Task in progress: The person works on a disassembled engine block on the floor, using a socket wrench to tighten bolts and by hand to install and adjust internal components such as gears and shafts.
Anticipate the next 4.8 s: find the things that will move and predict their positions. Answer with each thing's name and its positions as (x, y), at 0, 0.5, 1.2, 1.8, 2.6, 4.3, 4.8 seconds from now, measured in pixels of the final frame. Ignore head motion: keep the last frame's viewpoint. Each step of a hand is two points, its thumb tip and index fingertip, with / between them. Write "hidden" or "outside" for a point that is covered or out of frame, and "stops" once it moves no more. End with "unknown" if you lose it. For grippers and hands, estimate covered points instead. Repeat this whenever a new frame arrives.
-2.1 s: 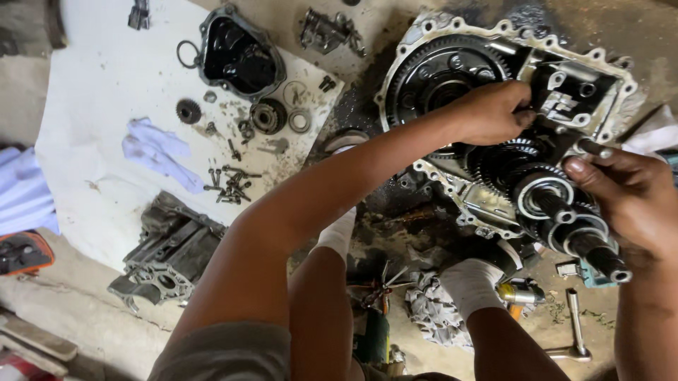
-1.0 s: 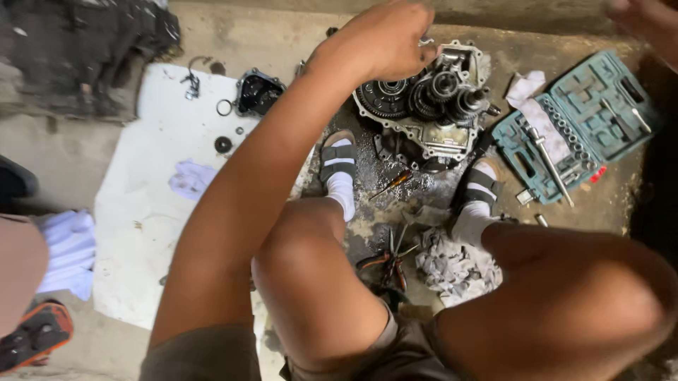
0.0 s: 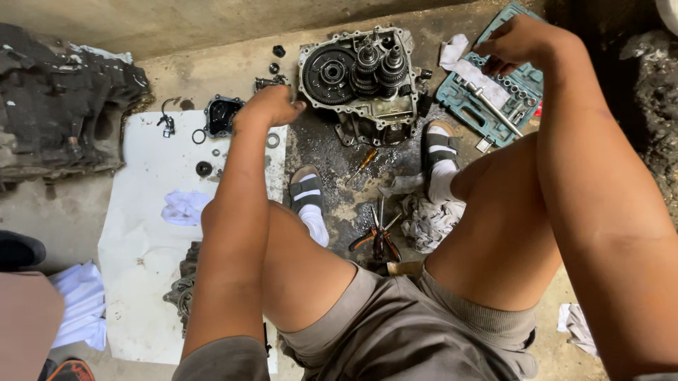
left hand: (304, 107)/(290, 106) (346, 217)/(336, 213) (338, 186)/(333, 172) (333, 183)/(332, 179) (337, 157)/(336, 155) (321, 136)/(326, 124) (313, 135)/(318, 124)
right hand: (473, 49)/(479, 56) (417, 95)/(413, 72) (424, 41)/(432, 44) (402, 56)/(409, 39) (468, 47)/(480, 17) (469, 60)/(486, 45) (457, 58)/(464, 48)

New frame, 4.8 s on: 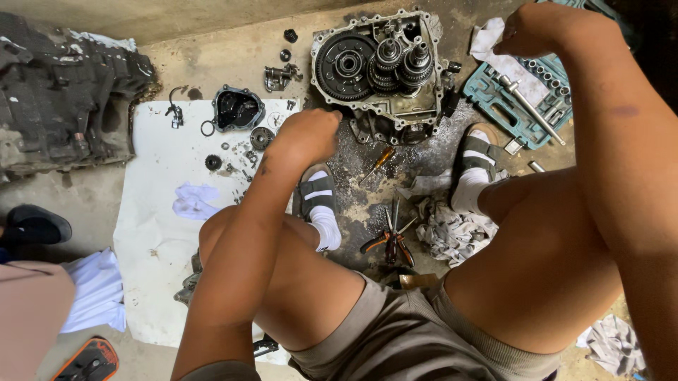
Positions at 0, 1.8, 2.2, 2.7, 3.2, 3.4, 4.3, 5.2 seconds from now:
small idler gear on shaft with yellow spacer: hidden hidden hidden hidden hidden (390, 98) (402, 86) (400, 89)
left hand: (325, 138)/(331, 125) (339, 149)/(335, 128) (366, 138)/(358, 114) (355, 83)/(351, 66) (382, 48)/(383, 42) (382, 67)/(387, 60) (402, 70)/(409, 61) (398, 87)/(392, 85)
right hand: (493, 52)/(502, 38) (477, 71)/(489, 63) (464, 70)/(470, 58) (506, 29)/(510, 14) (409, 98)/(402, 92) (404, 91)/(396, 95) (401, 101)/(396, 96) (411, 100)/(405, 89)

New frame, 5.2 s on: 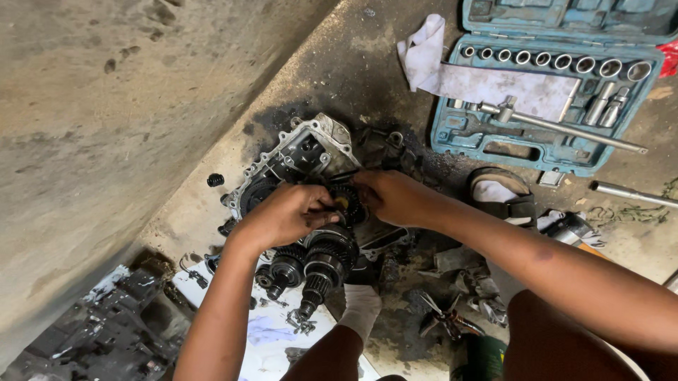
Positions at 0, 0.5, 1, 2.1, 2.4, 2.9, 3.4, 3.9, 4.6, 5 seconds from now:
small idler gear on shaft with yellow spacer: (344, 201) (338, 207) (335, 212) (344, 202) (355, 172) (389, 158) (360, 178) (378, 165) (345, 186) (341, 206)
left hand: (336, 221)/(331, 207) (327, 221)/(326, 212) (323, 229)/(320, 220) (320, 229)/(321, 209) (322, 226)/(323, 213) (330, 205)/(328, 184) (346, 209)/(350, 190) (352, 220)/(362, 201) (318, 223)/(315, 221) (321, 231)/(319, 221)
right hand: (367, 198)/(353, 184) (357, 204)/(340, 197) (353, 206)/(339, 203) (343, 213)/(334, 196) (360, 173)/(347, 161) (413, 128)/(384, 137) (389, 149)/(355, 150) (408, 128)/(375, 144) (351, 184)/(337, 174) (342, 210)/(330, 206)

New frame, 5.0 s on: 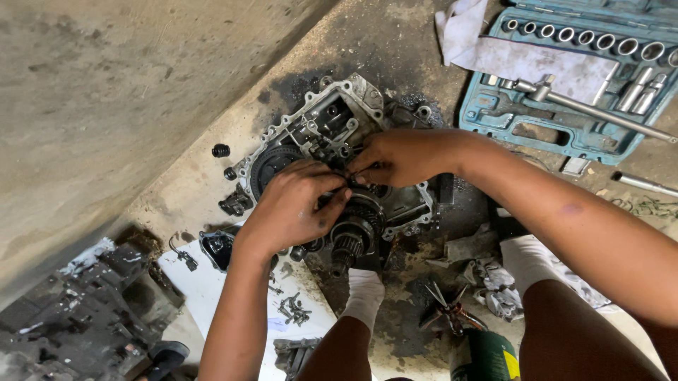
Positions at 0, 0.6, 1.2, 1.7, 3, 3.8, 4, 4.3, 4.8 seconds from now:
left hand: (344, 200)/(342, 190) (336, 206)/(335, 190) (330, 254)/(328, 194) (349, 268)/(341, 214) (344, 247)/(352, 203) (300, 241)/(349, 198) (310, 242)/(350, 199) (356, 250)/(350, 202) (356, 251)/(351, 203)
right hand: (364, 183)/(350, 180) (350, 191)/(342, 186) (339, 194)/(329, 186) (344, 200)/(334, 189) (371, 186)/(341, 166) (395, 169)/(357, 141) (392, 172)/(350, 151) (386, 176)/(349, 147) (374, 173)/(333, 158)

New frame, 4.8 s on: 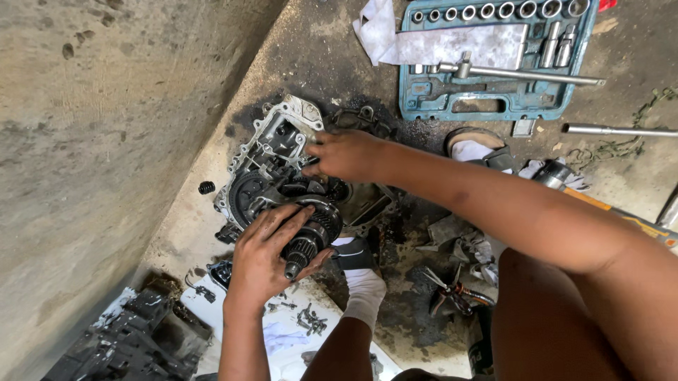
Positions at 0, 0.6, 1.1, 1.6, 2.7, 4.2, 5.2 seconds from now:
small idler gear on shaft with yellow spacer: (329, 187) (328, 183) (332, 178) (327, 182) (328, 175) (334, 161) (333, 166)
long splined gear shaft assembly: (308, 238) (314, 234) (316, 228) (314, 230) (315, 230) (328, 219) (316, 231)
left hand: (328, 252)/(311, 210) (286, 251)/(311, 207) (289, 245)/(314, 203) (288, 248)/(312, 203) (339, 244)/(319, 201) (352, 235)/(333, 193) (337, 250)/(325, 205)
right hand: (342, 176)/(301, 172) (341, 189)/(303, 173) (329, 182)/(322, 170) (320, 188)/(325, 183) (333, 187)/(331, 184) (344, 168)/(335, 163) (325, 182)/(325, 158)

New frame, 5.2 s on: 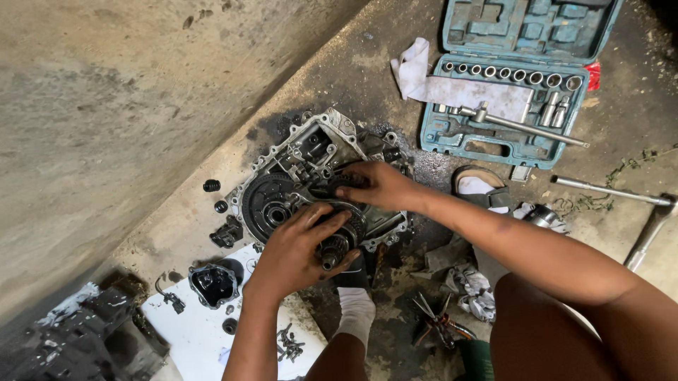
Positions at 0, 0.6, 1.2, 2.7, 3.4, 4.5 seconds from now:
small idler gear on shaft with yellow spacer: (351, 183) (343, 184) (339, 188) (338, 189) (338, 191) (352, 178)
left hand: (353, 258)/(348, 214) (347, 264)/(344, 217) (340, 267)/(342, 220) (351, 245)/(333, 198) (343, 236)/(317, 206) (364, 209)/(338, 199)
right hand: (343, 195)/(343, 175) (338, 202)/(323, 173) (336, 204)/(327, 184) (337, 204)/(322, 187) (332, 207)/(329, 201) (341, 196)/(327, 174)

